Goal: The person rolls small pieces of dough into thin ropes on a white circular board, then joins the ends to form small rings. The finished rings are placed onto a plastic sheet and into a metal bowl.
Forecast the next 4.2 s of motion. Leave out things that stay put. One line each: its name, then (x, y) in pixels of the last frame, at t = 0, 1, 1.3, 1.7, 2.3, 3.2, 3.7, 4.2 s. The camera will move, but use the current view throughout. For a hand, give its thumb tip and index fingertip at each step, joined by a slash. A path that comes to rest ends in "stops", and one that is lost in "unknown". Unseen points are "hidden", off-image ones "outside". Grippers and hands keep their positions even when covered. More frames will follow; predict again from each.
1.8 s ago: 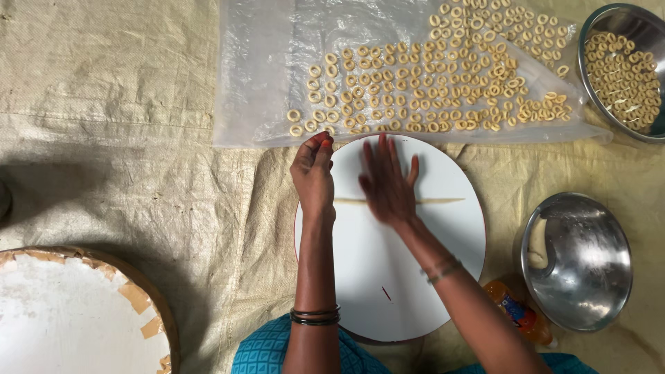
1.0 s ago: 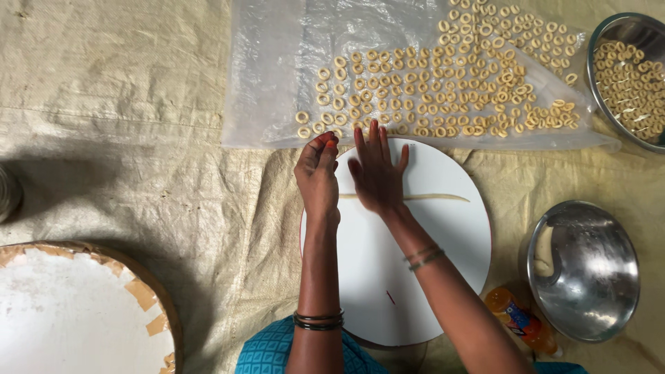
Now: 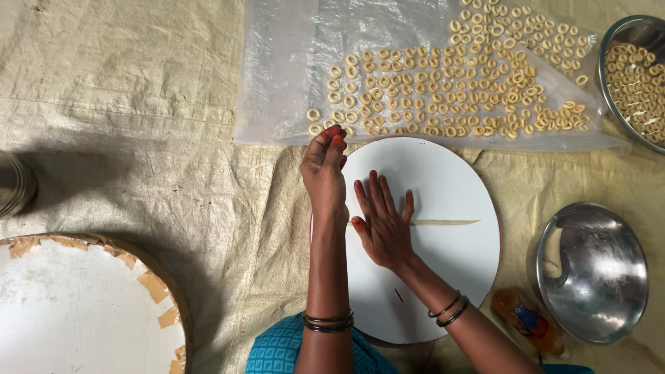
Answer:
thin dough rope: (407, 221) (404, 211) (403, 197) (404, 214) (406, 214) (405, 215) (405, 200) (403, 195)
left hand: (338, 140)/(339, 131) (330, 139)/(331, 129) (325, 140)/(327, 129) stops
right hand: (353, 215)/(360, 180) (333, 198)/(343, 161) (328, 177)/(337, 142) (323, 204)/(334, 165) (369, 199)/(375, 166) (386, 190)/(396, 159) (400, 159)/(408, 131) (406, 148)/(415, 123)

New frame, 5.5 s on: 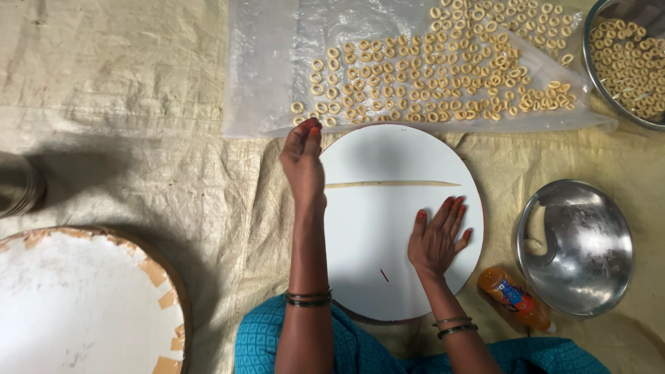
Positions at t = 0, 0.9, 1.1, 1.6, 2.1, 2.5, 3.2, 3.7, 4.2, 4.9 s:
thin dough rope: (392, 183) (383, 182) (382, 188) (386, 188) (381, 176) (381, 191) (377, 196) (374, 173) (376, 196) (374, 193)
left hand: (316, 129)/(316, 119) (384, 209)/(357, 176) (383, 225)/(359, 191) (368, 211)/(345, 175) (361, 201)/(335, 166) (363, 215)/(336, 178) (362, 243)/(332, 202) (349, 187)/(321, 146) (363, 243)/(341, 200) (367, 234)/(345, 191)
right hand: (422, 213)/(454, 199) (417, 207)/(446, 194) (414, 205)/(441, 192) (415, 207)/(442, 195) (410, 207)/(440, 193) stops

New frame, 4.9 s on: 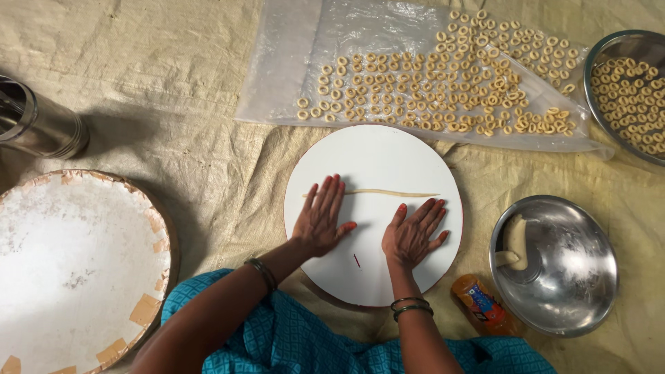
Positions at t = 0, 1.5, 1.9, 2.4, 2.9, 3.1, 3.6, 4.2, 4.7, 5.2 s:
thin dough rope: (371, 190) (372, 194) (370, 172) (370, 194) (370, 185) (371, 195) (370, 173) (367, 179) (368, 173) (370, 171)
left hand: (355, 224)/(340, 183) (358, 234)/(341, 194) (346, 182)/(323, 149) (348, 230)/(324, 194) (345, 214)/(323, 177) (345, 230)/(323, 193) (389, 197)/(375, 161) (416, 218)/(403, 181) (427, 205)/(407, 169) (438, 185)/(415, 153)
right hand: (403, 207)/(436, 200) (403, 208)/(436, 200) (403, 208)/(436, 201) (405, 207)/(438, 200) (405, 208)/(438, 201) (404, 208)/(437, 201) (404, 207)/(437, 202) (378, 222)/(432, 205) (385, 224)/(430, 207) (393, 216)/(437, 201)

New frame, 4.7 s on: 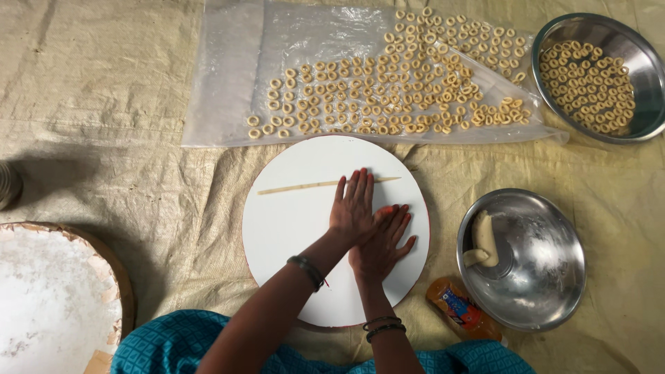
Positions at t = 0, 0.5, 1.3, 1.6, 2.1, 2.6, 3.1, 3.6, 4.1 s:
thin dough rope: (329, 183) (331, 180) (333, 178) (339, 190) (336, 181) (333, 181) (336, 198) (336, 198) (334, 186)
left hand: (391, 209)/(368, 174) (400, 187)/(375, 157) (411, 190)/(385, 156) (418, 222)/(393, 185) (393, 201)/(373, 166) (391, 194)/(368, 160) (369, 238)/(350, 200) (346, 228)/(323, 191) (334, 191)/(308, 159)
right hand: (353, 232)/(395, 210) (359, 224)/(400, 204) (353, 237)/(395, 208) (362, 231)/(393, 208) (360, 223)/(401, 204) (362, 221)/(400, 206) (367, 216)/(400, 204) stops

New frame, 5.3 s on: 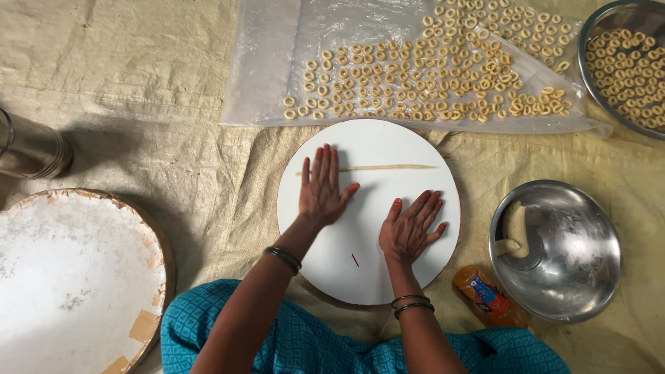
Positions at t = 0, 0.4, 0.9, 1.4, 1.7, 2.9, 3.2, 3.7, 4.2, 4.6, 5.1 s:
thin dough rope: (366, 167) (368, 189) (367, 168) (365, 164) (367, 177) (369, 163) (370, 178) (370, 167) (372, 190) (371, 178) (370, 190)
left hand: (358, 184)/(333, 149) (349, 235)/(329, 196) (338, 199)/(315, 162) (338, 182)/(312, 149) (336, 215)/(316, 177) (362, 169)/(340, 135) (360, 202)/(343, 162) (368, 175)/(350, 139) (400, 219)/(389, 179) (425, 196)/(414, 162) (420, 225)/(418, 183)
right hand: (397, 202)/(432, 193) (398, 202)/(432, 193) (398, 203)/(433, 194) (396, 204)/(431, 194) (398, 203)/(432, 193) (398, 203)/(433, 194) (399, 203)/(433, 193) (400, 204)/(434, 195) (403, 206)/(437, 196) (429, 213)/(451, 204) (436, 217)/(456, 208)

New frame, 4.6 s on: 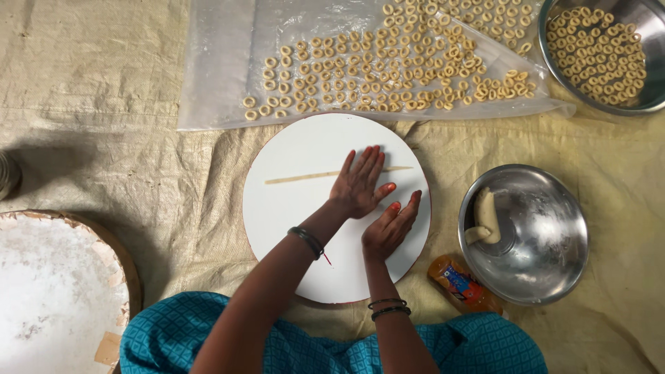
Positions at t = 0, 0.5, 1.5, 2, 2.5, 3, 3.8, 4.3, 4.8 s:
thin dough rope: (339, 173) (339, 185) (341, 163) (346, 164) (346, 164) (348, 166) (369, 165) stops
left hand: (393, 188)/(379, 154) (389, 218)/(385, 175) (346, 160)/(329, 131) (220, 163)/(242, 155) (242, 148)/(252, 145) (272, 169)/(276, 162) (308, 163)/(322, 171) (319, 166)/(326, 168) (317, 164)/(327, 162)
right hand: (396, 205)/(418, 195) (403, 209)/(423, 198) (397, 206)/(420, 197) (391, 204)/(415, 193) (325, 190)/(325, 177) (303, 174)/(301, 168) (319, 168)/(322, 160) (327, 174)/(328, 168) (329, 174)/(330, 170)

